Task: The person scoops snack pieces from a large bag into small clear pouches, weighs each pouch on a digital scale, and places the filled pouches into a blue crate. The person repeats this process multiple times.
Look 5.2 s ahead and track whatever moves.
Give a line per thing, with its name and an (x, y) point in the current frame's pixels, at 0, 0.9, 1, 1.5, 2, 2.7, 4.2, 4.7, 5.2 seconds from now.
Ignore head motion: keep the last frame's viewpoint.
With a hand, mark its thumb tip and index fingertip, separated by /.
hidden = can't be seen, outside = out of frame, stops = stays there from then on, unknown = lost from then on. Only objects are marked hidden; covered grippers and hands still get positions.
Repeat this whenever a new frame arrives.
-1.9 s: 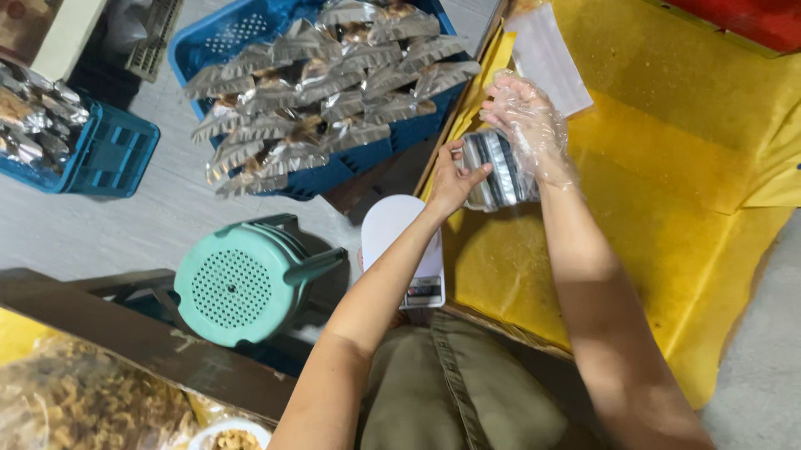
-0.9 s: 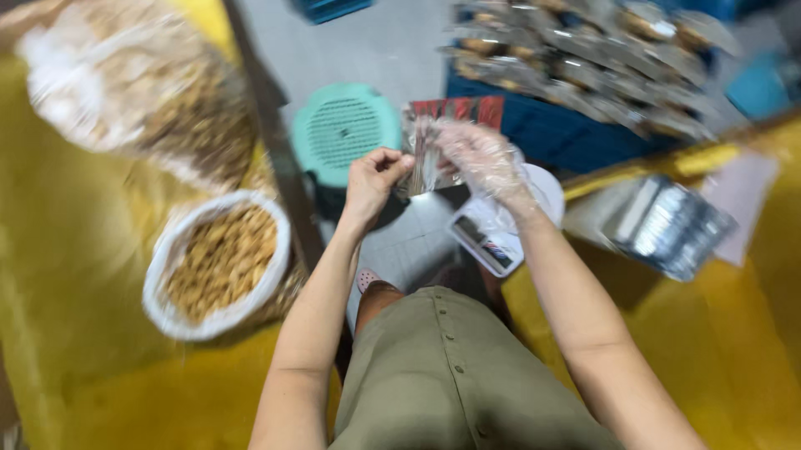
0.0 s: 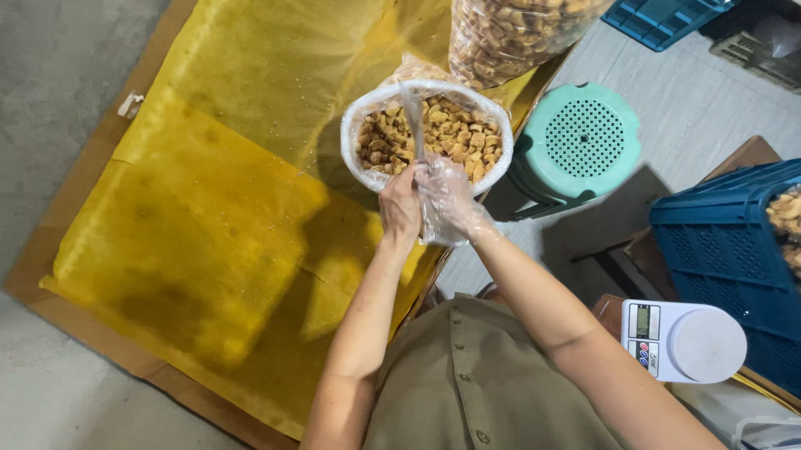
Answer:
clear and silver stand-up pouch: (414, 125) (392, 106) (395, 90) (366, 96) (381, 109) (389, 109) stops
left hand: (413, 184)/(420, 164) (396, 142)/(403, 105) (390, 140)/(377, 101) (384, 133)/(346, 123) (325, 159)/(317, 150) (340, 148)/(342, 143) (334, 149)/(338, 141) (346, 142)/(350, 140) (347, 139)/(354, 136)
right hand: (417, 169)/(416, 164) (401, 108)/(408, 110) (400, 104)/(401, 107) (387, 126)/(367, 97) (436, 87)/(432, 88) (429, 93)/(422, 91) (427, 92)/(427, 89) (421, 101)/(418, 99) (419, 101)/(419, 101)

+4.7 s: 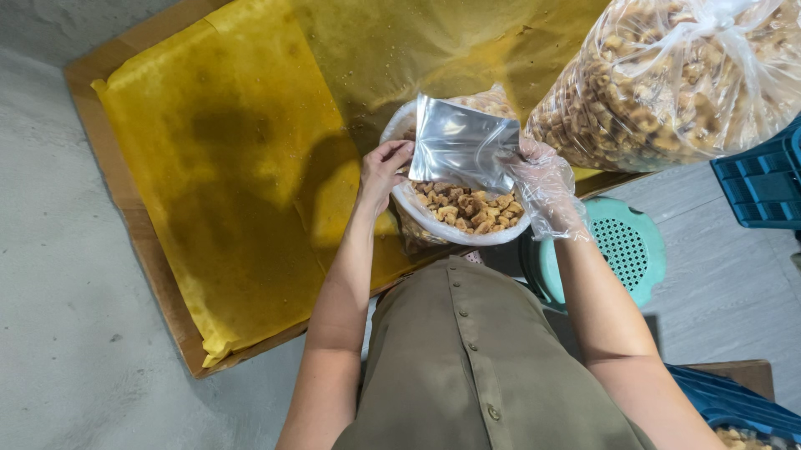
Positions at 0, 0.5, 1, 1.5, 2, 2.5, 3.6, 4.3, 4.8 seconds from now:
clear and silver stand-up pouch: (463, 145) (463, 143) (464, 144) (451, 133) (469, 130) (470, 132) (478, 127) (475, 132) (480, 138)
left hand: (408, 147)/(413, 146) (412, 144)/(419, 144) (406, 150)/(407, 147) (395, 139)/(393, 122) (458, 171)/(455, 150) (459, 172)/(455, 152) (457, 160)/(459, 150) (465, 171)/(460, 148) (457, 165)/(455, 146)
right hand: (496, 159)/(494, 155) (494, 157)/(493, 157) (505, 153)/(509, 140) (509, 183)/(492, 158) (468, 159)/(462, 152) (470, 161)/(462, 157) (478, 157)/(473, 150) stops

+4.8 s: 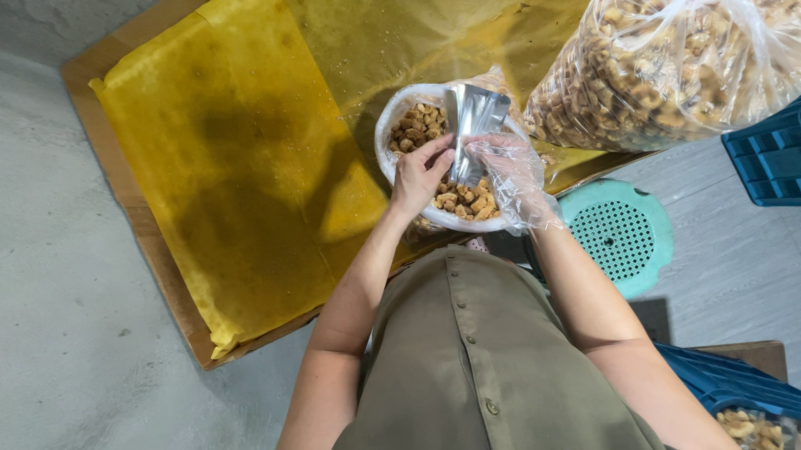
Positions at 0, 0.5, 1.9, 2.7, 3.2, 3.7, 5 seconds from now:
clear and silver stand-up pouch: (476, 125) (461, 130) (479, 131) (480, 126) (384, 127) (366, 113) (401, 130)
left hand: (452, 154)/(451, 135) (393, 153)/(401, 137) (404, 137)/(405, 138) (458, 144)/(470, 123) (366, 141)/(371, 95) (340, 129)/(350, 89) (383, 151)/(396, 107)
right hand: (471, 150)/(467, 144) (538, 135)/(539, 138) (546, 148)/(529, 127) (489, 122)/(484, 121) (464, 215)/(462, 168) (397, 164)/(402, 134) (445, 183)/(442, 163)

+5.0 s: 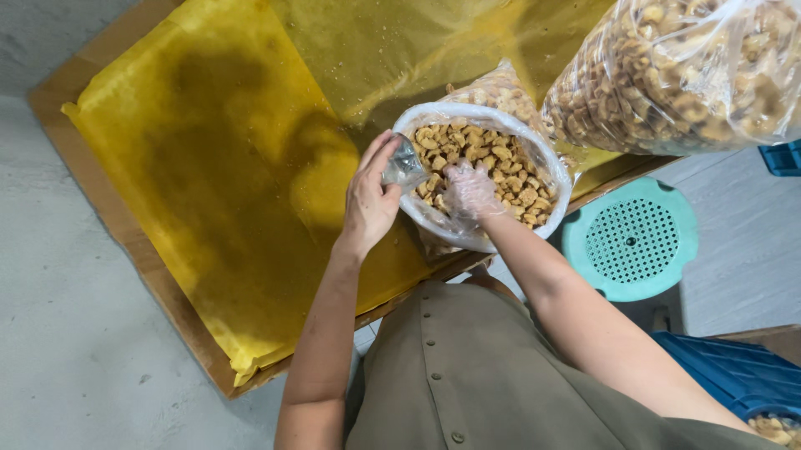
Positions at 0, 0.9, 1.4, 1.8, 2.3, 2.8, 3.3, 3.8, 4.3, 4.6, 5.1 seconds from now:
clear and silver stand-up pouch: (403, 164) (506, 176) (503, 176) (477, 180) (443, 154) (438, 149) (460, 166) (476, 178) (487, 178) (489, 180) (474, 177)
handful of golden snack pieces: hidden (546, 169) (514, 185) hidden hidden hidden hidden hidden hidden hidden hidden
left hand: (385, 187)/(396, 139) (506, 202)/(492, 149) (499, 205)/(488, 150) (460, 200)/(463, 162) (402, 142)/(401, 111) (390, 125)/(391, 100) (443, 193)/(446, 142) (462, 202)/(466, 152) (485, 202)/(476, 152) (475, 196)/(481, 162) (456, 191)/(467, 149)
right hand: (452, 196)/(447, 172) (582, 155)/(571, 133) (560, 153)/(580, 123) (530, 167)/(540, 161) (460, 250)/(465, 205) (464, 244)/(463, 214) (469, 234)/(468, 208) (570, 175)/(573, 137) (540, 161)/(546, 145) (559, 160)/(552, 152) (495, 217)/(517, 184)

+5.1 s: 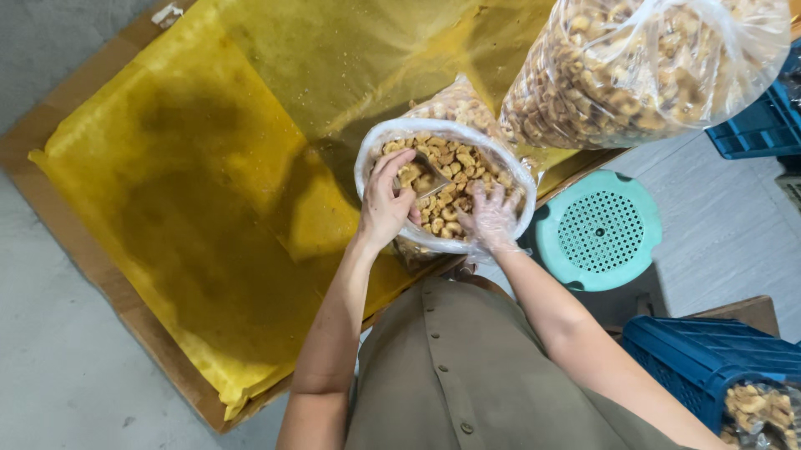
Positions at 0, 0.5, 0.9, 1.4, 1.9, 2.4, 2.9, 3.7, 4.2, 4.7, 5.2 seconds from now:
clear and silver stand-up pouch: (423, 176) (424, 178) (431, 180) (440, 182) (431, 183) (414, 191) (441, 201) outside outside outside outside
handful of golden snack pieces: hidden hidden (493, 166) (451, 174) (485, 168) hidden hidden hidden hidden hidden hidden
left hand: (407, 191)/(414, 150) (409, 200)/(417, 159) (417, 202)/(422, 156) (431, 197)/(433, 159) (414, 197)/(419, 164) (397, 205)/(403, 170) (419, 209)/(440, 181) outside outside outside outside
right hand: (460, 214)/(477, 181) (465, 221)/(474, 194) (479, 173)/(481, 167) (448, 172)/(447, 157) (499, 129)/(488, 128) (474, 146)/(475, 157) (490, 196)/(488, 187) outside outside outside outside

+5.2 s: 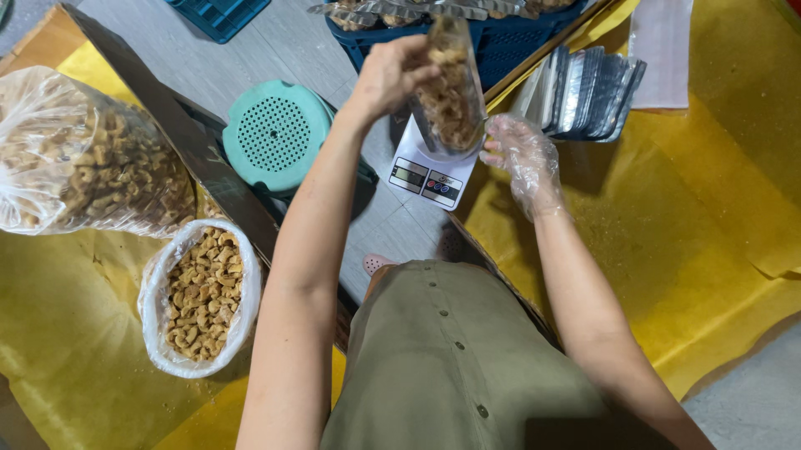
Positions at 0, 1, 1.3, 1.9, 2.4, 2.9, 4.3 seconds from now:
clear and silver stand-up pouch: (448, 90) (346, 151) (351, 158) (344, 169) (399, 234) (405, 236) (368, 143)
left hand: (439, 72)/(430, 60) (311, 136)/(300, 119) (326, 145)/(315, 125) (315, 142)/(299, 140) (368, 181)/(355, 180) (378, 171)/(378, 161) (345, 99)/(361, 95)
right hand: (500, 129)/(495, 122) (406, 162)/(388, 151) (406, 171)/(385, 157) (414, 182)/(402, 187) (372, 175)/(365, 167) (411, 161)/(408, 166) (387, 93)/(379, 83)

